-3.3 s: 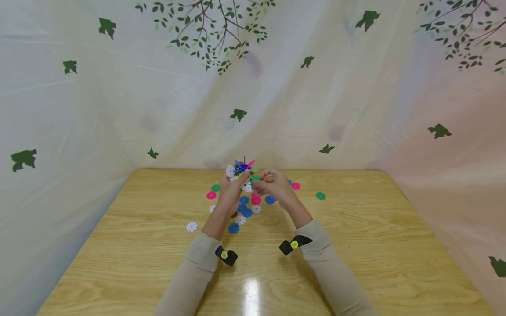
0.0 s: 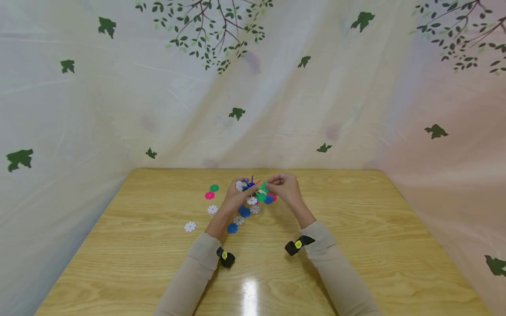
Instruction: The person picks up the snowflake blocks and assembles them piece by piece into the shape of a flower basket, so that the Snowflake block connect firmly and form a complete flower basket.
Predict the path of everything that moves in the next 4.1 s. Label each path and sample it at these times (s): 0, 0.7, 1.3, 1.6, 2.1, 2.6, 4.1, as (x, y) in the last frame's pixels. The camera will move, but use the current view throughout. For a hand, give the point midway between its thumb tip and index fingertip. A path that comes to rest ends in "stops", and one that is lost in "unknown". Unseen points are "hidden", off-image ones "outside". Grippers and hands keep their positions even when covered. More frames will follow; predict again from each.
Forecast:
pink snowflake block: (294, 185) (294, 185) (294, 185) (294, 185) (294, 185) (294, 186) (279, 177)
right hand: (268, 184) (267, 182) (265, 180) (267, 179) (285, 179) (293, 184) (279, 175)

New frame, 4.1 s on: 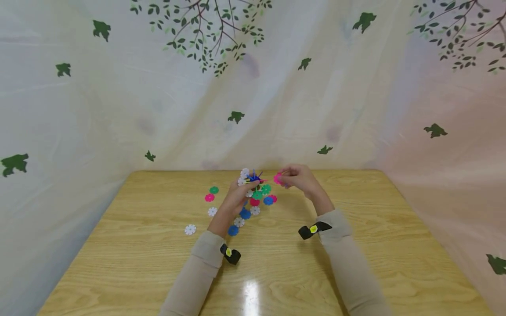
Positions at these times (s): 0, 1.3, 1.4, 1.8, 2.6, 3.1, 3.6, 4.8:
green snowflake block: (266, 189) (263, 190) (263, 190) (262, 189) (254, 187) (251, 189) stops
pink snowflake block: (278, 178) (266, 178) (266, 179) (264, 179) (260, 180) (258, 184) (260, 187) (260, 188)
blue snowflake block: (269, 201) (269, 201) (269, 201) (269, 201) (269, 201) (269, 201) (268, 200) (265, 175)
left hand: (258, 180) (256, 177) (257, 178) (256, 178) (250, 173) stops
right hand: (279, 176) (267, 176) (266, 177) (265, 176) (264, 177) (266, 185) (270, 200) (267, 172)

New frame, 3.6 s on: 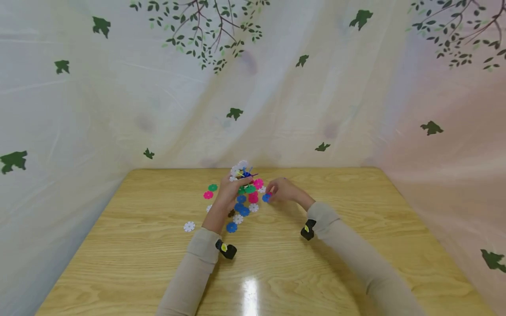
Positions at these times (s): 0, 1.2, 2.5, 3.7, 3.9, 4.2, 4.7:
green snowflake block: (250, 189) (250, 190) (250, 191) (247, 189) (244, 187) (241, 187) (237, 186)
pink snowflake block: (259, 184) (259, 185) (260, 186) (257, 186) (253, 186) (250, 187) (246, 186)
blue snowflake block: (266, 197) (264, 172) (261, 173) (260, 175) (258, 176) (257, 179) (253, 177)
right hand: (269, 198) (265, 169) (262, 171) (262, 172) (261, 173) (259, 174) (264, 179)

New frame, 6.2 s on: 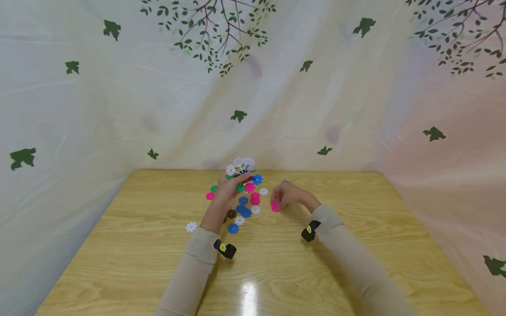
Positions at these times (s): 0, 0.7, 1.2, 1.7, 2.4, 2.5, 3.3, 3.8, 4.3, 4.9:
multicolored snowflake block assembly: (244, 176) (246, 176) (247, 178) (246, 178) (247, 178) (247, 178) (248, 180) (248, 177) (251, 176) (259, 166)
pink snowflake block: (275, 206) (268, 175) (263, 172) (260, 174) (259, 174) (259, 174) (260, 175) (258, 172) hidden hidden
right hand: (277, 206) (270, 173) (265, 170) (261, 171) (260, 172) (261, 173) (262, 173) (257, 170) (254, 183) (262, 174)

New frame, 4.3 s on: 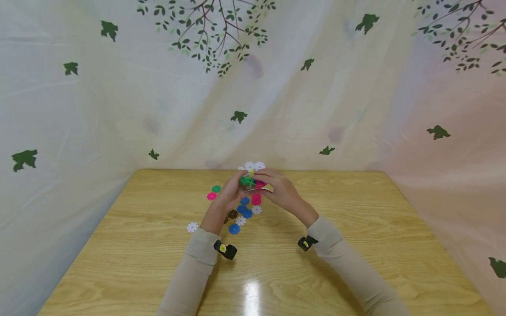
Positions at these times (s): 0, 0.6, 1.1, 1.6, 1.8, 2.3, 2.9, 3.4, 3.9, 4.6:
multicolored snowflake block assembly: (252, 177) (260, 167) (255, 175) (254, 176) (255, 177) (253, 177) (252, 179) (254, 181) (254, 185) (254, 187)
blue snowflake block: hidden hidden (263, 184) (264, 184) (264, 186) (262, 185) (261, 186) (261, 189) (262, 194) (262, 196)
blue snowflake block: (286, 185) (286, 185) (286, 185) (286, 185) (286, 185) (286, 185) (286, 185) (286, 183) (286, 191) (268, 173)
left hand: (253, 172) (251, 163) (254, 168) (252, 168) (252, 167) (250, 167) (249, 167) (253, 170) (257, 177) (257, 178)
right hand: (255, 185) (263, 176) (262, 174) (265, 174) (265, 177) (274, 172) (287, 180) (286, 183) (286, 190) (269, 169)

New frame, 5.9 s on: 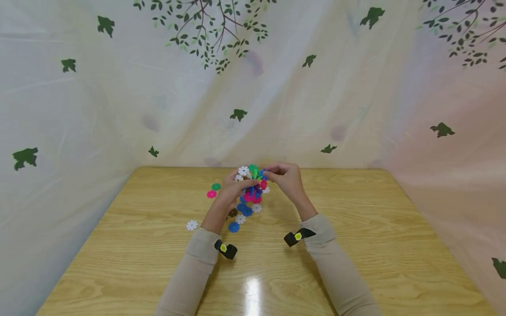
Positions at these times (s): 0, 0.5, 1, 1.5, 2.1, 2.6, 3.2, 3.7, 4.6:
multicolored snowflake block assembly: (252, 183) (253, 179) (249, 177) (246, 175) (246, 176) (249, 179) (252, 181) (252, 181) (252, 175)
white snowflake block: (266, 190) (266, 190) (266, 190) (266, 190) (267, 193) (269, 187) (265, 170) (263, 172) (263, 166)
left hand: (257, 175) (255, 171) (250, 170) (247, 169) (248, 168) (252, 172) (254, 175) (254, 175) (252, 167)
right hand: (264, 171) (269, 168) (263, 171) (267, 184) (269, 194) (270, 185) (267, 167) (264, 169) (265, 164)

